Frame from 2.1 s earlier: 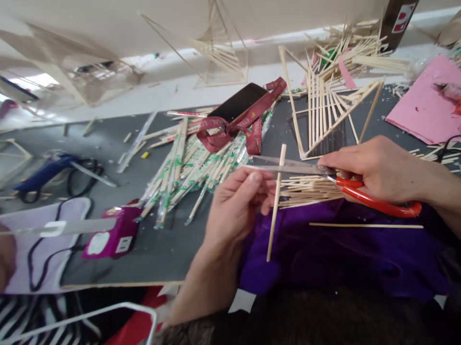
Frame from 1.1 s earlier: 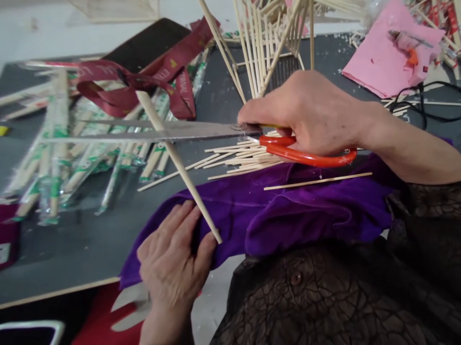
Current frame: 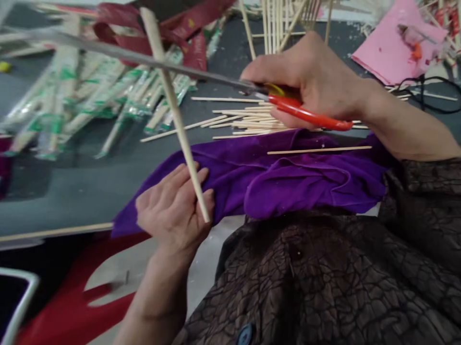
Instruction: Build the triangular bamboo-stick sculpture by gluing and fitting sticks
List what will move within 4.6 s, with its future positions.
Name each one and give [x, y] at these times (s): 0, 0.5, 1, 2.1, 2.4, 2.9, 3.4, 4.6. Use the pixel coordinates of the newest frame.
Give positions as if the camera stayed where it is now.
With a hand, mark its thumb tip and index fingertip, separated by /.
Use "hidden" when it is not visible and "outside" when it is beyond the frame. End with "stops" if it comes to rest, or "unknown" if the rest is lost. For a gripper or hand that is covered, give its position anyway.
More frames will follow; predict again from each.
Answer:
red and yellow handled scissors: [258, 90] [255, 89] [278, 47] [287, 97] [286, 97] [288, 102] [284, 109] [283, 113]
bamboo stick: [177, 117] [175, 120] [173, 95] [217, 107] [211, 103] [209, 104] [219, 103] [211, 115]
left hand: [215, 190]/[213, 171] [217, 193]/[215, 170] [252, 161]/[265, 153] [233, 63]/[233, 83] [228, 61]/[229, 83] [232, 62]/[231, 86] [236, 74]/[236, 102] [236, 78]/[232, 97]
right hand: [271, 99]/[254, 98] [268, 96]/[252, 99] [296, 69]/[261, 58] [295, 98]/[275, 92] [293, 102]/[275, 94] [282, 121]/[276, 96] [276, 128]/[272, 103] [278, 130]/[270, 104]

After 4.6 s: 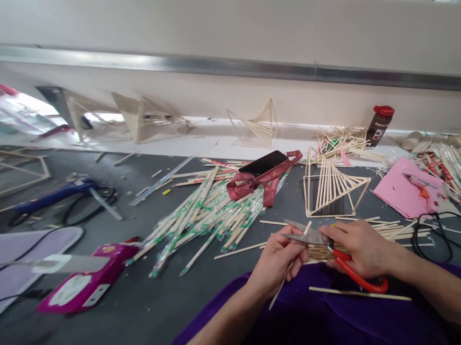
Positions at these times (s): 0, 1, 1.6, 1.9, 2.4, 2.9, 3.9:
bamboo stick: [290, 265] [291, 260] [293, 258] [292, 260] [295, 258] [293, 258] [298, 268]
left hand: [310, 238]/[302, 244] [310, 235]/[299, 245] [308, 238]/[299, 247] [308, 237]/[300, 246] [313, 235]/[303, 242] [309, 235]/[301, 241] [317, 244]/[308, 251]
right hand: [327, 264]/[320, 235] [325, 267]/[320, 236] [327, 269]/[321, 237] [328, 266]/[321, 238] [329, 262]/[325, 235] [338, 249]/[322, 233] [340, 254]/[321, 234]

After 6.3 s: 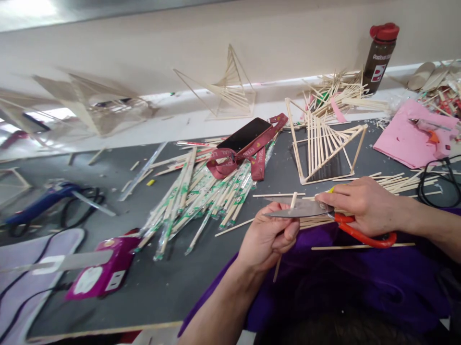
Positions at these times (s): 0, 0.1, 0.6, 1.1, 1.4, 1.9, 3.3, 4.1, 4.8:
left hand: [294, 215]/[291, 222] [295, 216]/[292, 229] [295, 210]/[293, 220] [298, 208]/[294, 210] [296, 207]/[291, 210] [290, 219]/[293, 227] [305, 220]/[297, 245] [303, 220]/[296, 245] [305, 213]/[297, 216]
right hand: [337, 213]/[321, 205] [338, 212]/[321, 205] [339, 212]/[319, 202] [335, 212]/[321, 201] [338, 213]/[319, 201] [341, 214]/[324, 208] [346, 218]/[324, 210] [346, 220]/[324, 211] [337, 221]/[321, 205]

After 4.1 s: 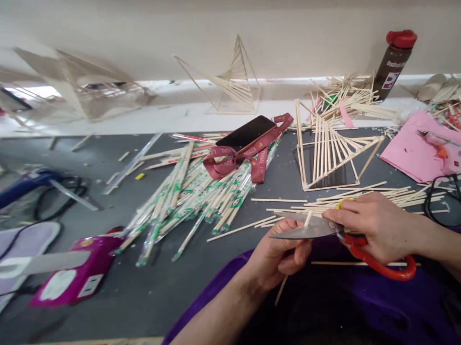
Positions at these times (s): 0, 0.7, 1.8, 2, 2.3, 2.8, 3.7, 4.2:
bamboo stick: [293, 257] [291, 251] [289, 256] [289, 249] [287, 255] [288, 269] [291, 270] [290, 274]
left hand: [310, 237]/[299, 263] [311, 228]/[301, 229] [309, 233]/[301, 253] [309, 228]/[298, 227] [306, 233]/[301, 238] [306, 246]/[299, 263] [318, 254]/[297, 273] [314, 249]/[295, 273]
right hand: [352, 235]/[329, 223] [342, 236]/[326, 217] [348, 230]/[327, 217] [345, 230]/[328, 216] [346, 230]/[327, 218] [349, 233]/[331, 224] [350, 239]/[329, 228] [347, 232]/[331, 230]

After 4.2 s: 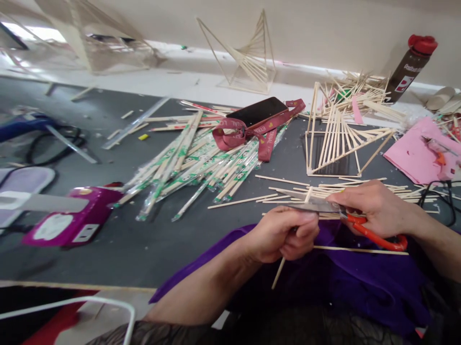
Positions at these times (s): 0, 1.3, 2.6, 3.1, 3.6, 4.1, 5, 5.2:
red and yellow handled scissors: [343, 213] [350, 201] [345, 217] [341, 216] [334, 216] [335, 216] [336, 213] [341, 210]
bamboo stick: [292, 238] [296, 226] [288, 245] [291, 239] [294, 236] [296, 240] [294, 238] [295, 232]
left hand: [318, 218]/[295, 240] [311, 202]/[305, 219] [318, 222]/[306, 245] [314, 217]/[301, 242] [305, 218]/[291, 243] [307, 216]/[294, 239] [312, 215]/[302, 238] [312, 210]/[305, 227]
right hand: [344, 215]/[330, 212] [352, 208]/[342, 205] [342, 238]/[331, 213] [339, 236]/[329, 213] [338, 236]/[331, 212] [338, 234]/[334, 213] [335, 236]/[327, 205] [336, 231]/[331, 203]

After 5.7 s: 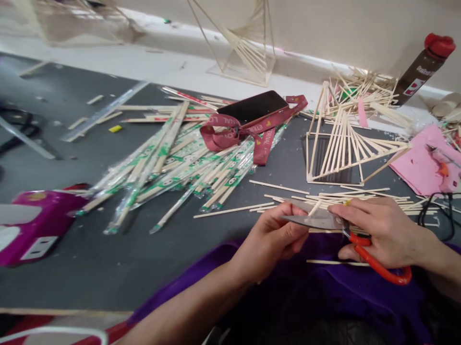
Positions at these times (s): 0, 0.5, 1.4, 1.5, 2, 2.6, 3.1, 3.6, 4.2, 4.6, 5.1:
red and yellow handled scissors: [344, 227] [345, 235] [346, 248] [347, 248] [344, 231] [346, 233] [345, 239] [339, 233] [333, 229] stops
bamboo stick: [290, 241] [297, 253] [295, 275] [295, 276] [292, 245] [294, 261] [297, 267] [293, 249] [290, 250] [285, 251] [286, 251]
left hand: [311, 221]/[303, 225] [319, 238]/[308, 245] [310, 248]/[322, 255] [312, 249]/[322, 257] [320, 232]/[305, 236] [323, 244]/[305, 251] [318, 251]/[306, 264] [316, 226]/[302, 238] [312, 227]/[293, 253] [306, 226]/[294, 231] [311, 230]/[292, 245]
right hand: [339, 254]/[329, 213] [337, 267]/[326, 220] [344, 276]/[329, 231] [344, 277]/[329, 232] [338, 263]/[328, 218] [342, 260]/[329, 227] [345, 266]/[330, 229] [334, 262]/[325, 218] [330, 257]/[317, 216] [330, 268]/[318, 217] [330, 273]/[318, 218]

